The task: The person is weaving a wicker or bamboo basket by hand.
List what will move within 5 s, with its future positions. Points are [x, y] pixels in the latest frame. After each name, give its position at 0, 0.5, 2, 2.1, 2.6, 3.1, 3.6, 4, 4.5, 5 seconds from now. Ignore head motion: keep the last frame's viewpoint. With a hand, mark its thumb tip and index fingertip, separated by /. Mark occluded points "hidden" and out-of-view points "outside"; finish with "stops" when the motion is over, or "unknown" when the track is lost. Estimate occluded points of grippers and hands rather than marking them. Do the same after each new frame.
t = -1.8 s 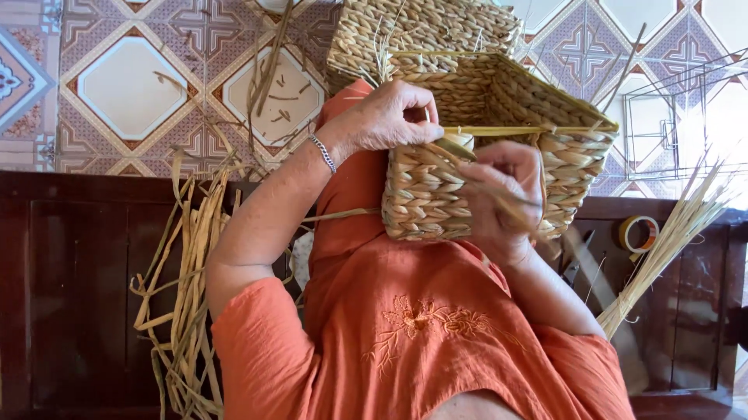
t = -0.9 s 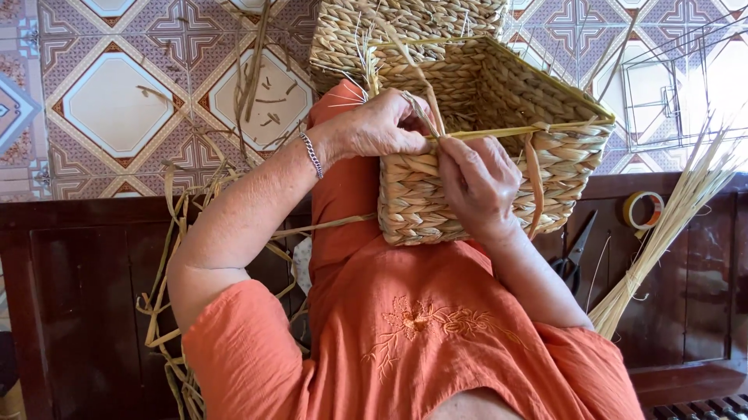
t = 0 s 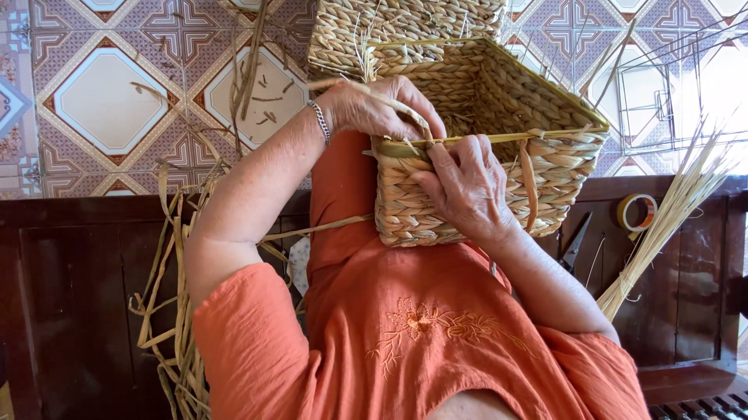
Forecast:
open woven basket: [489, 142] [483, 140] [490, 140] [491, 140] [493, 143] [506, 150] [493, 148] [495, 148] [486, 152] [496, 150]
long dried weaving strand: hidden hidden hidden hidden [481, 207] [481, 207] [481, 207] [477, 215] [472, 170] [613, 196]
dried weaving strand: [376, 96] [448, 156] [503, 85] [504, 85] [560, 104] hidden hidden hidden [379, 189] [358, 208]
left hand: [420, 143]/[440, 139] [419, 122]/[423, 126] [459, 134]/[447, 133] [463, 134]/[451, 132] [484, 116]/[472, 134] [470, 111]/[491, 80] [444, 156]/[443, 137] [467, 185]/[469, 142] [445, 151]/[447, 136] [443, 156]/[445, 158]
right hand: [415, 174]/[432, 141] [430, 174]/[454, 150] [441, 175]/[434, 163] [441, 175]/[435, 163] [492, 159]/[502, 147] [497, 153]/[503, 147] [517, 136]/[554, 152] [457, 214]/[457, 213] [458, 174]/[469, 162] [491, 144]/[513, 134]

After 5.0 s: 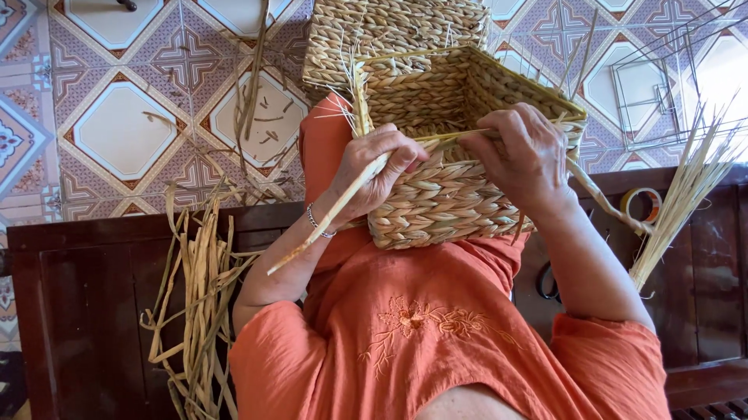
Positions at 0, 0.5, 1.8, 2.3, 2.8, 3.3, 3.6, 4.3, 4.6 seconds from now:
long dried weaving strand: [579, 177] hidden [392, 68] [344, 40] [354, 108] [426, 162] [451, 136] [437, 142] [441, 141]
dried weaving strand: [339, 208] [431, 256] stops
left hand: [416, 155]/[421, 157] [397, 86]/[414, 65] [364, 16]/[391, 49] [339, 28]/[371, 32] [330, 48]/[337, 39] [417, 164]/[416, 162] [414, 179]/[417, 172] [404, 190]/[409, 182] [407, 185]/[410, 174]
right hand: [464, 141]/[483, 130] [458, 133]/[480, 136] [457, 164]/[459, 147] [415, 168]/[448, 117] [435, 197]/[420, 174] [436, 202]/[420, 176] [433, 202]/[419, 178] [419, 202]/[421, 178] [420, 203]/[422, 180]

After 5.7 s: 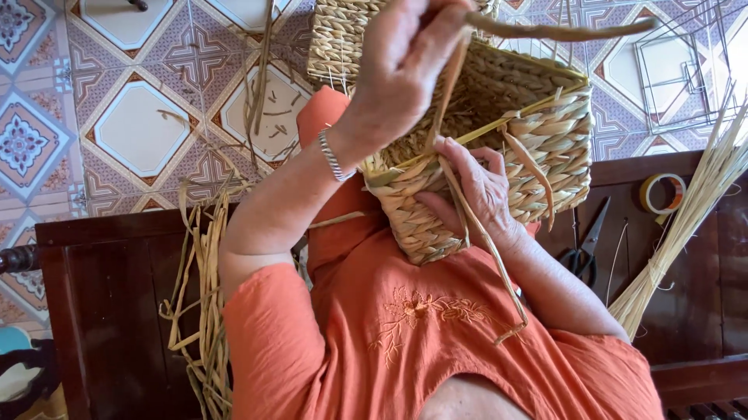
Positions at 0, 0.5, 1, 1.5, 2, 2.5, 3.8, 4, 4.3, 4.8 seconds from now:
open woven basket: [477, 146] [477, 147] [473, 147] [476, 147] [475, 162] [511, 167] [463, 162] [462, 162] [458, 160] [463, 164]
black scissors: [584, 249] [584, 249] [584, 249] [584, 249] [584, 249] [584, 249] [530, 178] [526, 178] [571, 181] [605, 184]
long dried weaving strand: [467, 29] [504, 74] [504, 74] [504, 74] [504, 74] [569, 75] [518, 58] stops
dried weaving strand: [493, 251] [493, 251] [517, 243] [557, 182] [665, 145] [644, 80] [602, 46] [607, 58] hidden hidden
left hand: [465, 17]/[474, 32] [437, 102]/[451, 71] [453, 135]/[444, 126] [421, 184]/[417, 157] [466, 172]/[473, 148] [469, 126]/[475, 115] [450, 121]/[456, 106] [458, 129]/[462, 110] [451, 128]/[453, 118] [436, 109]/[447, 103]
right hand: [420, 198]/[449, 141] [440, 184]/[453, 149] [445, 179]/[456, 163] [492, 174]/[492, 158] [504, 164]/[503, 146] [607, 237]/[608, 237] [525, 221]/[538, 150] [512, 218]/[530, 154] [558, 202]/[557, 157] [606, 196]/[570, 150]

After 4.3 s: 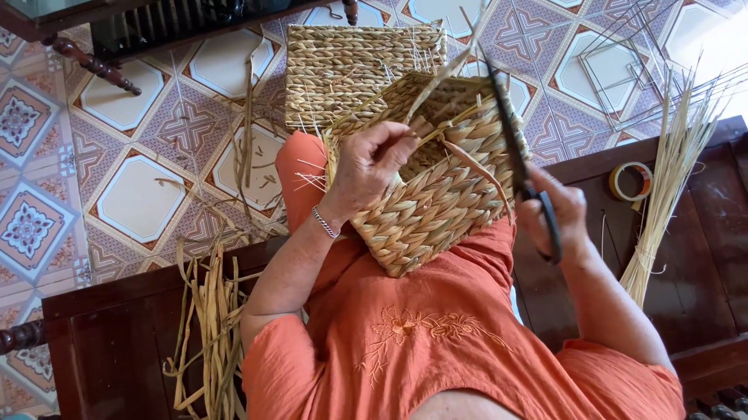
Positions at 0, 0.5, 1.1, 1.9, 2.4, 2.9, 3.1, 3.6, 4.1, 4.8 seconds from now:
open woven basket: [427, 173] [431, 175] [448, 181] [442, 174] [432, 159] stops
black scissors: [522, 175] [543, 172] [585, 152] [618, 169] [567, 254] [521, 240] stops
left hand: [415, 146]/[416, 137] [399, 131]/[409, 125] [402, 143]/[410, 139] [392, 141]/[390, 140] [374, 164]/[369, 159] [386, 168]/[382, 165] [389, 178]/[383, 171] [389, 193]/[382, 175] [382, 197]/[377, 187] [383, 191]/[387, 191]
right hand: [521, 197]/[516, 159] [561, 185]/[527, 151] [602, 183]/[564, 126] [604, 185]/[607, 173] [551, 264]/[576, 256] [522, 183]/[527, 171] [406, 181]/[407, 145] [416, 180]/[419, 171] [407, 188]/[412, 175] [402, 201]/[384, 190]

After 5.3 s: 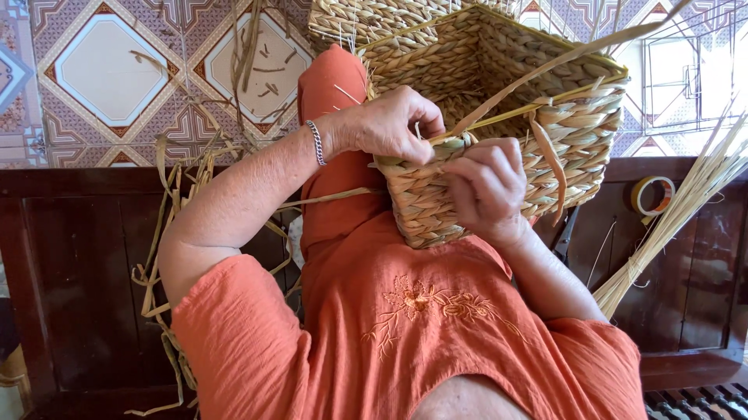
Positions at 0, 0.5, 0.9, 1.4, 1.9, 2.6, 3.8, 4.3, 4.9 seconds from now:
long dried weaving strand: [559, 58] [559, 58] [559, 58] [559, 58] [559, 58] [559, 58] [559, 58] [559, 58] [584, 79]
left hand: [428, 153]/[434, 149] [431, 149]/[425, 145] [431, 159]/[425, 145] [430, 154]/[430, 148] [424, 156]/[432, 149] [422, 155]/[419, 145] [410, 147]/[434, 143] [415, 141]/[424, 139] [379, 144]/[373, 146]
right hand: [452, 166]/[452, 162] [463, 161]/[474, 157] [457, 162]/[467, 156] [453, 161]/[463, 153] [445, 168]/[442, 157] [441, 164]/[441, 157] [442, 168]/[440, 154] [435, 161]/[445, 151] [488, 117]/[491, 115]

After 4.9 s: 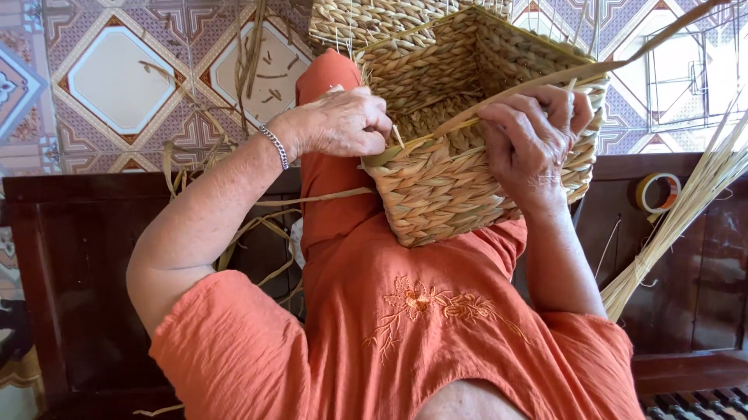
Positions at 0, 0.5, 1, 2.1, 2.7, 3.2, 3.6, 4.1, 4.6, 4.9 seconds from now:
open woven basket: [482, 126] [495, 132] [497, 131] [494, 138] [493, 144] [485, 141] [482, 145] [481, 146] [474, 141] [486, 144]
long dried weaving strand: [573, 75] [586, 61] [606, 87] [506, 147] [517, 111] [494, 141] hidden hidden hidden hidden
left hand: [377, 145]/[371, 147] [421, 160]/[433, 116] [428, 152]/[422, 147] [457, 146]/[456, 142] [465, 153]/[482, 117] [462, 132]/[466, 127] [466, 137]/[464, 137] [466, 140]/[460, 134] [452, 125]/[452, 142] [453, 154]/[461, 146]
right hand: [484, 116]/[486, 114] [459, 121]/[464, 116] [481, 115]/[480, 118] [481, 151]/[495, 145] [525, 91]/[548, 85] [503, 135]/[530, 129] [519, 161]/[549, 150] [583, 139]/[604, 142] [533, 131]/[553, 132] [480, 155]/[496, 150]

